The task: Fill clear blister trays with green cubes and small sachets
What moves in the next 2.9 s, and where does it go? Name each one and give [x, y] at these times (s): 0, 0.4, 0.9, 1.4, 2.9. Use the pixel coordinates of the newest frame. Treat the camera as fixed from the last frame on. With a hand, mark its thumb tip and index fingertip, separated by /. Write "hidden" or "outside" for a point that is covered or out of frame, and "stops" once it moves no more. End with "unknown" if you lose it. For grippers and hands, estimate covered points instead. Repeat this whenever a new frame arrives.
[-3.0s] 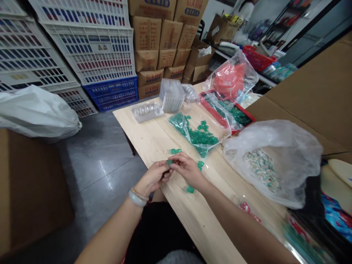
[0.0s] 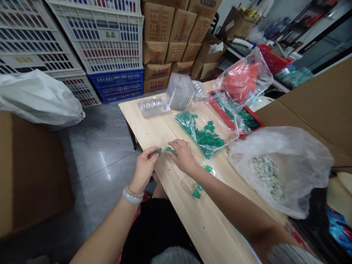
handful of green cubes: [157, 152] [173, 150] [195, 143] [206, 138] [221, 154]
left hand: [160, 153]/[159, 148] [172, 152]/[171, 145] [195, 146]/[192, 143] [208, 142]/[204, 137] [224, 160]/[227, 158]
right hand: [166, 151]/[166, 146] [176, 149]/[174, 151] [193, 147]/[193, 146] [226, 126]/[225, 132] [246, 120]/[239, 124]

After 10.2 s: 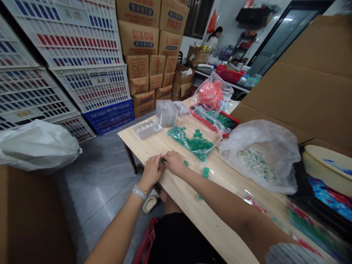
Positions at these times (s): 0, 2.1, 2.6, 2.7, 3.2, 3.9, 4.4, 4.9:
clear blister tray with green cubes: [181, 161] outside outside outside outside outside outside outside
left hand: [163, 166]/[162, 155] outside unknown
right hand: [164, 162]/[163, 158] outside outside outside outside outside outside outside

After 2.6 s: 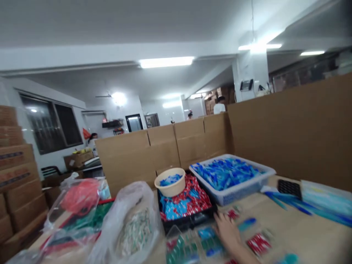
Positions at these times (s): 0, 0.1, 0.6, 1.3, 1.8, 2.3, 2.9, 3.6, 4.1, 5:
clear blister tray with green cubes: [156, 263] [158, 261] [169, 254] outside outside [232, 235] outside outside hidden hidden
right hand: [217, 228]/[214, 217] [209, 233]/[208, 222] [211, 215]/[209, 211] [248, 254]/[250, 253] [252, 256]/[253, 260] [247, 233]/[252, 236] [246, 235]/[246, 223] outside [213, 234]/[214, 222] outside

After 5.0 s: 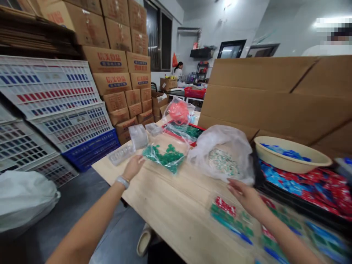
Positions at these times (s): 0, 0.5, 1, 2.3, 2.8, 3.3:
stack of clear blister trays: [122, 153] [118, 157] [119, 159] [117, 161] stops
left hand: [145, 161]/[145, 158] [123, 165]/[121, 161] [123, 167]/[125, 160] [120, 170]/[123, 161] [120, 169]/[123, 160] [121, 170]/[124, 157]
right hand: [228, 187]/[224, 182] [136, 174]/[136, 171] [131, 164]/[129, 162] [128, 170]/[129, 169] [123, 166]/[124, 168] unknown

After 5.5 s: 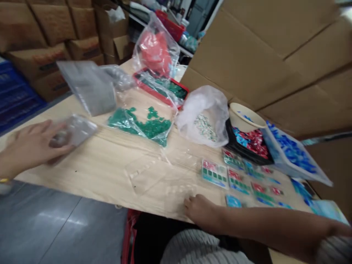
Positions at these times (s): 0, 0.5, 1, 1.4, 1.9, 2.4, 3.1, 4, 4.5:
empty clear blister tray: [180, 158] [179, 162] [178, 164] [178, 165] [173, 162] [173, 162] [173, 162] hidden hidden
empty clear blister tray: [147, 173] [149, 170] [151, 168] [141, 170] stops
empty clear blister tray: [180, 198] [177, 192] [177, 194] [178, 189] stops
handful of green cubes: hidden hidden hidden hidden [150, 116] [146, 118] [165, 152] [148, 163] [137, 160]
right hand: [194, 218]/[189, 215] [196, 207]/[192, 190] [186, 205]/[182, 173] [188, 165]/[184, 148] [158, 115]/[153, 115] [155, 111]/[154, 111] [169, 155]/[168, 147] [155, 155]/[150, 154] [151, 153]/[145, 155]

